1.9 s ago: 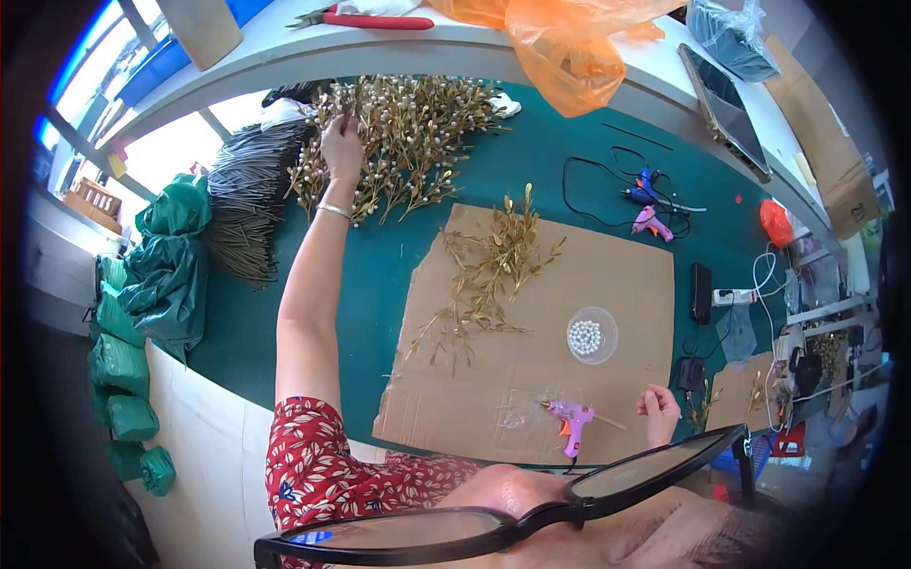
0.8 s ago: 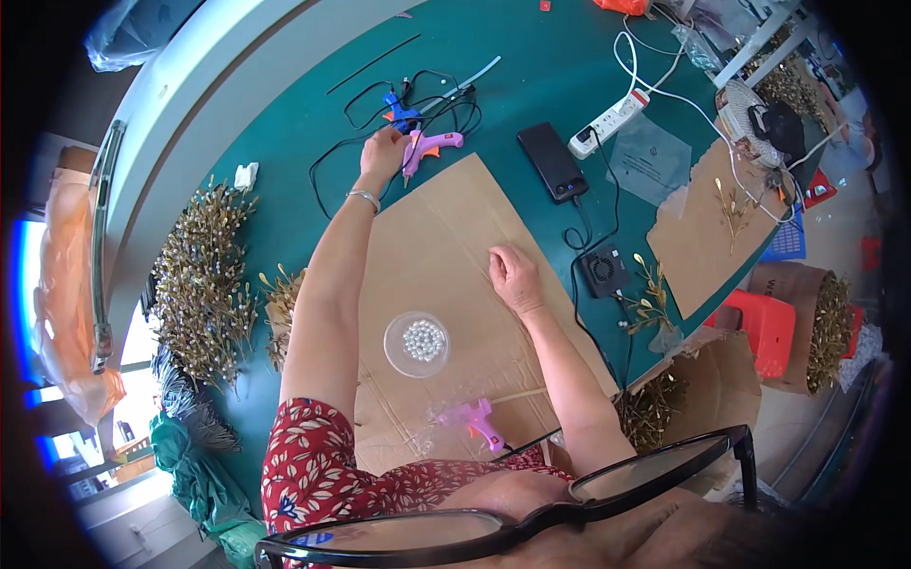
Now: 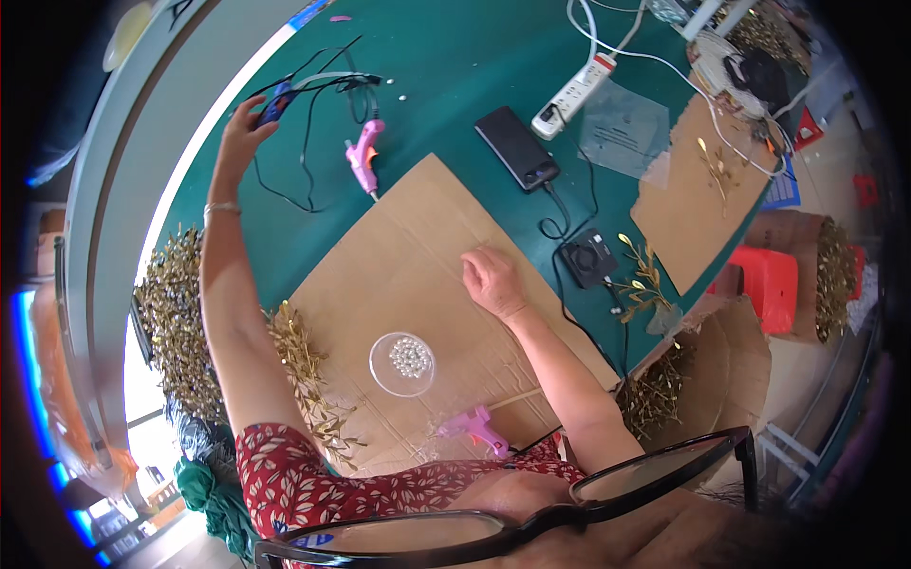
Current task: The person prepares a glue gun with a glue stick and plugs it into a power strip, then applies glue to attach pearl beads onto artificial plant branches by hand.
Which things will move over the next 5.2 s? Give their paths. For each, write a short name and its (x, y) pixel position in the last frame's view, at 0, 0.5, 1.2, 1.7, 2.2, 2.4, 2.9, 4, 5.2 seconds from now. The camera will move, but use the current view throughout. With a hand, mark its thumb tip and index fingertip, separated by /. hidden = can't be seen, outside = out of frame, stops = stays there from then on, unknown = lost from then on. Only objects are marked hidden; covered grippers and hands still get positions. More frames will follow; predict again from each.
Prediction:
blue glue gun: (276, 104) (356, 181) (335, 214) (323, 211) (635, 196) (582, 249) (512, 284) stops
pink glue gun without a glue stick: (363, 154) (392, 188) (372, 205) (350, 237) (337, 212) stops
left hand: (276, 124)/(265, 98) (352, 201)/(356, 166) (317, 246)/(301, 233) (299, 243)/(281, 235) (194, 198)/(193, 177) (265, 179)/(265, 165) (407, 156)/(400, 155) (503, 413)/(522, 407) (398, 227)/(393, 210)
right hand: (469, 264)/(468, 259) (469, 256)/(470, 242) (413, 180)/(404, 149) (366, 221)/(354, 193) (656, 220)/(640, 205) (602, 264)/(592, 258) (519, 292)/(530, 289) (643, 19)/(631, 28) (566, 90)/(569, 85)

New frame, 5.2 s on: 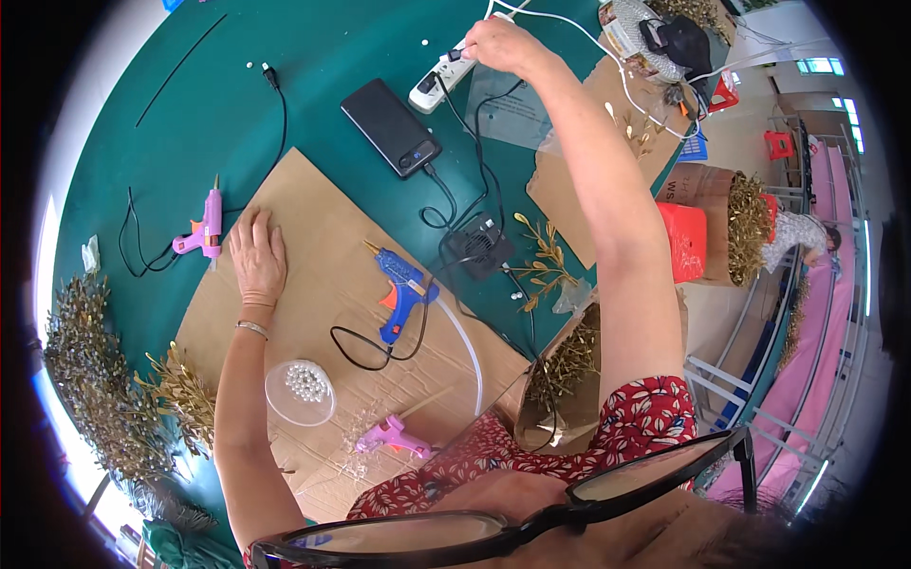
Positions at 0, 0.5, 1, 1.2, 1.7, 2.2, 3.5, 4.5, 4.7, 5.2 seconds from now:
blue glue gun: (403, 284) (403, 284) (403, 284) (403, 284) (403, 284) (403, 284) (396, 264) (683, 462) (602, 496) (504, 492)
right hand: (466, 55)/(470, 49) (465, 60)/(473, 54) (452, 51)/(449, 50) (452, 54)/(450, 52) (455, 52)/(456, 52) (442, 71)/(450, 60) (397, 290)/(413, 275) (621, 453)/(636, 425) (575, 494)/(578, 476) (498, 503)/(491, 490)

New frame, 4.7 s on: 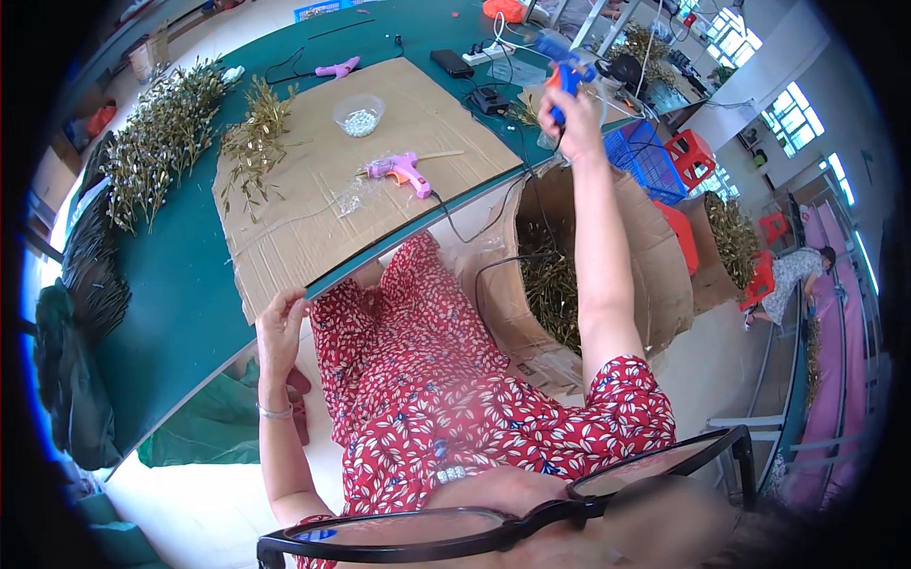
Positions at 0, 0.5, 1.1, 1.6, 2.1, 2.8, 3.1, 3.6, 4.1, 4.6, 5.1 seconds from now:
blue glue gun: (565, 70) (505, 176) (523, 191) (517, 220) (518, 225) (549, 215) (541, 192) (560, 61) (415, 75) (394, 80) (397, 70)
white pearl bead: hidden hidden (512, 171) (506, 219) (485, 210) (417, 99) hidden hidden hidden hidden hidden
left hand: (301, 301)/(303, 294) (420, 272)/(424, 267) (410, 328)/(412, 324) (470, 231)/(467, 202) (484, 211)/(482, 205) (428, 106)/(415, 97) (442, 146)/(446, 142) (376, 261)/(381, 253) (367, 335)/(369, 324) (361, 327)/(365, 321) (362, 327)/(366, 320)
right hand: (552, 88)/(549, 84) (499, 202)/(491, 201) (535, 207)/(513, 219) (532, 238)/(508, 251) (527, 247)/(503, 253) (545, 230)/(530, 224) (538, 218)/(527, 203) (547, 82)/(545, 70) (419, 80)/(428, 84) (403, 81)/(410, 83) (405, 75)/(412, 73)

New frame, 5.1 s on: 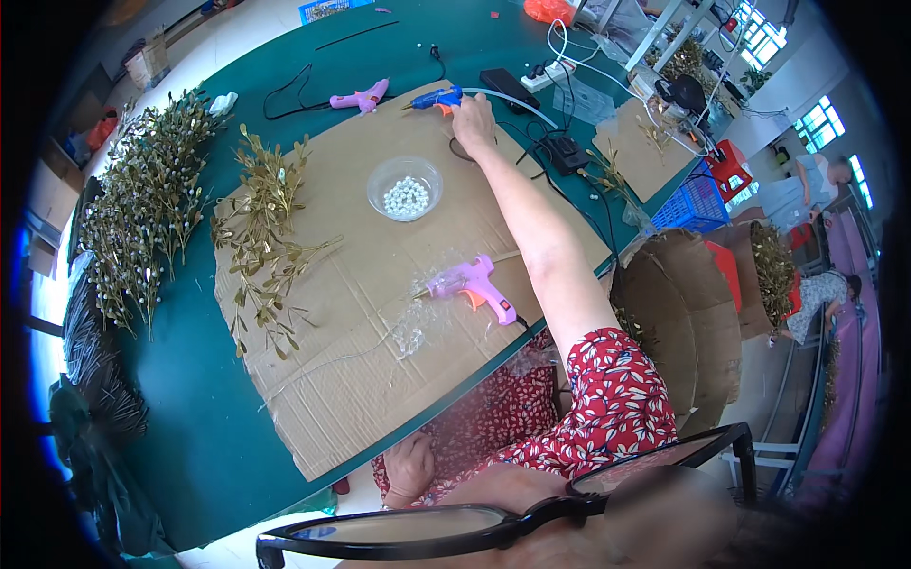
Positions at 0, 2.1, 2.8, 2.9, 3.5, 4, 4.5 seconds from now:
blue glue gun: (441, 100) (439, 118) stops
pink glue gun with a glue stick: (471, 280) (471, 280) (455, 268) (454, 261) (740, 294) (749, 327) (757, 353)
left hand: (425, 447)/(429, 440) (481, 409)/(478, 405) (492, 408)/(485, 403) (491, 407)/(485, 403) (487, 405)/(480, 403) (683, 332)/(680, 329) (700, 351)/(702, 345)
right hand: (453, 108)/(461, 104) (547, 267)/(546, 235) (473, 296)/(486, 279) (475, 288)/(487, 275) (706, 300)/(720, 290) (725, 330)/(722, 322) (734, 353)/(731, 345)

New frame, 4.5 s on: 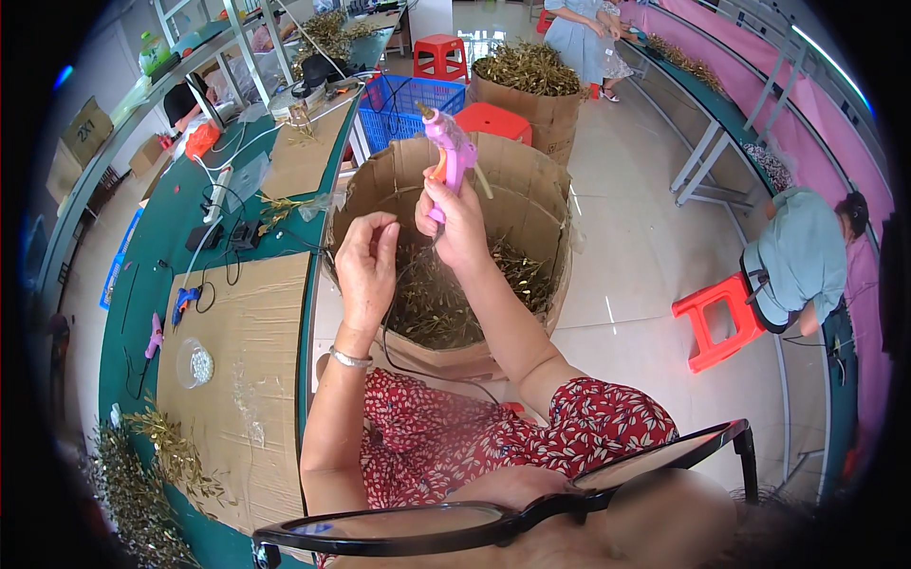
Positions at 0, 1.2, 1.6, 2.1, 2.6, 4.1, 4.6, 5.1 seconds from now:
pink glue gun with a glue stick: (450, 147) (459, 172) (327, 235) (249, 350) (277, 348) (269, 352) (283, 348) (280, 356)
gold leafy sprig: hidden hidden hidden hidden hidden (224, 554) (208, 533) (212, 552)
left hand: (390, 226)/(388, 219) (370, 463)/(353, 447) (386, 482)/(363, 471) (370, 477)/(350, 468) (259, 410)/(247, 409) (180, 523)/(180, 519) (194, 508)/(191, 491) (190, 526)/(192, 530)
right hand: (433, 178)/(429, 176) (437, 197)/(438, 191) (339, 272)/(329, 265) (277, 377)/(270, 368) (305, 374)/(296, 370) (287, 380)/(280, 373) (303, 375)/(295, 369) (301, 379)/(295, 368)

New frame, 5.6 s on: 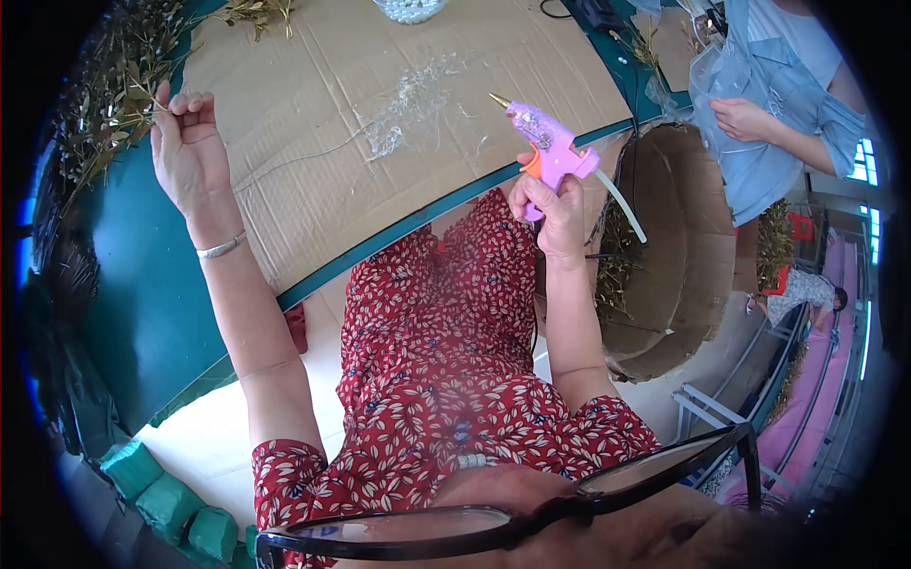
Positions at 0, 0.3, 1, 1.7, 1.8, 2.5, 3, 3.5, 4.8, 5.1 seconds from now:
pink glue gun with a glue stick: (548, 145) (552, 149) (575, 154) (559, 76) (533, 68) (479, 51) (399, 76) (421, 82) (508, 198) (486, 196)
gold leafy sprig: (125, 107) (146, 104) (143, 85) (331, 92) (330, 100) (268, 160) (223, 197) (242, 171) (360, 121) (347, 138)
gold leafy sprig: hidden hidden hidden (397, 51) (406, 58) (356, 96) (286, 144) (295, 120) (269, 70) (269, 70)
gold leafy sprig: (97, 154) (140, 157) (140, 164) (148, 157) stops
left hand: (162, 108)/(173, 84) (161, 127)/(179, 90) (175, 130)/(182, 107) (325, 149)/(331, 150) (320, 161)/(330, 159) (263, 224)/(282, 207) (231, 248)/(241, 239) (248, 213)/(263, 208) (353, 173)/(368, 153) (346, 189)/(359, 163)
right hand: (529, 179)/(522, 158) (530, 183)/(522, 164) (555, 185)/(548, 165) (508, 103)/(529, 76) (485, 99)/(505, 72) (420, 107)/(441, 75) (361, 142)/(377, 99) (366, 138)/(387, 106) (493, 240)/(483, 218) (474, 243)/(461, 226)

